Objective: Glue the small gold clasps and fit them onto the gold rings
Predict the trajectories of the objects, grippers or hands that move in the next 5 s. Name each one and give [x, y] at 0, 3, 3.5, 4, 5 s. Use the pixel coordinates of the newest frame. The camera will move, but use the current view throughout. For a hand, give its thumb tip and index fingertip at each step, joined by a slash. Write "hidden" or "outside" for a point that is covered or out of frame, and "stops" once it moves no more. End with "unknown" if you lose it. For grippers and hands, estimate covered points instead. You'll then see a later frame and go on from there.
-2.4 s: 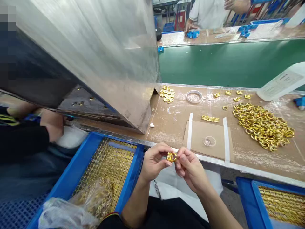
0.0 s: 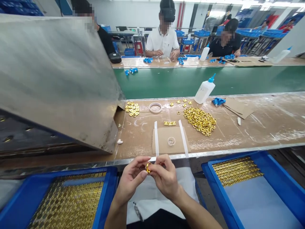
left hand: [148, 170]/[150, 160] [106, 185]/[104, 183] [95, 195]/[100, 194] [164, 171]/[164, 173] [172, 163]/[172, 156]

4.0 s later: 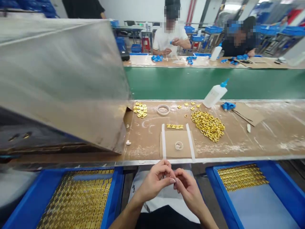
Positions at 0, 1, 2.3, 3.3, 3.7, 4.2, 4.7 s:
small square gold clasp: hidden [177, 165] [177, 155] stops
thin glue applicator stick: hidden hidden [182, 143] [181, 151] stops
left hand: [175, 178]/[173, 179] [180, 170]/[181, 162] [180, 156]/[179, 154] [180, 154]/[178, 152] stops
right hand: [176, 176]/[174, 178] [180, 162]/[179, 172] [184, 141]/[181, 143] [186, 150]/[183, 151] [184, 151]/[181, 151] stops

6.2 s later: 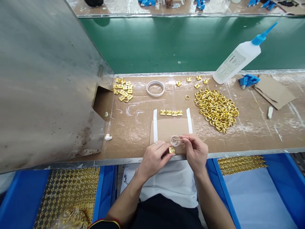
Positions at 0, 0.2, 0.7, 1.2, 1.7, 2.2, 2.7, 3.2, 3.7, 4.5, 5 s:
thin glue applicator stick: [179, 139] [179, 139] [179, 148] stops
right hand: [185, 137]/[181, 139] [186, 137]/[183, 138] [185, 147]/[182, 148] [180, 149]/[176, 149] stops

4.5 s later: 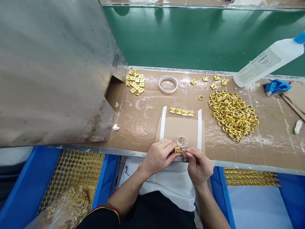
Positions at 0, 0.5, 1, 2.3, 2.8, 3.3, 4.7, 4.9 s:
thin glue applicator stick: [183, 151] [183, 151] [188, 148] [188, 142] [187, 151] [183, 152] stops
right hand: [188, 152]/[184, 151] [188, 153]/[184, 152] [195, 149]/[191, 150] [197, 140]/[192, 141] [195, 150]/[191, 151] [188, 152]/[184, 151] stops

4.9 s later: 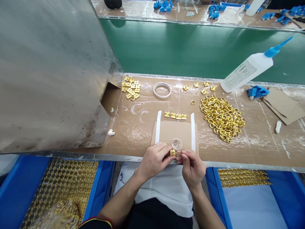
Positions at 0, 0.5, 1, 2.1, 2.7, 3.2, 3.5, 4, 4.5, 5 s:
small square gold clasp: [173, 153] [173, 152] [173, 153] [173, 152] [173, 153] [173, 152] [171, 156] [159, 175] [104, 228] outside
thin glue applicator stick: [179, 153] [178, 153] [178, 155] [178, 154] [178, 154] [178, 155] [182, 148] hidden hidden hidden
left hand: [176, 155]/[174, 151] [176, 155]/[173, 152] [176, 155]/[173, 153] [176, 155]/[174, 152] [176, 155]/[174, 152] [176, 155]/[174, 152] [174, 159]/[173, 153] [161, 183]/[164, 169] outside/[119, 206] outside/[30, 213]
right hand: [183, 154]/[180, 153] [183, 154]/[179, 154] [183, 155]/[178, 155] [184, 153]/[179, 154] [183, 153]/[179, 155] [183, 154]/[178, 155] [188, 149]/[183, 149] [171, 175]/[167, 178] [108, 223]/[122, 211] outside/[6, 163]

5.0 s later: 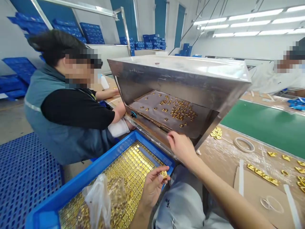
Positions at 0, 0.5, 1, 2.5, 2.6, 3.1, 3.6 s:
small square gold clasp: [164, 174] [150, 174] [156, 177] [231, 183] [231, 184] [232, 185] [229, 183]
gold ring: hidden hidden hidden [241, 183] [243, 185] [240, 186] [233, 183]
left hand: [163, 176]/[165, 170] [146, 171]/[150, 169] [153, 180]/[156, 172] [234, 186]/[229, 178] [233, 186]/[228, 178] [237, 188]/[230, 181] [234, 188]/[229, 181]
right hand: [170, 137]/[169, 138] [157, 115]/[161, 112] unknown

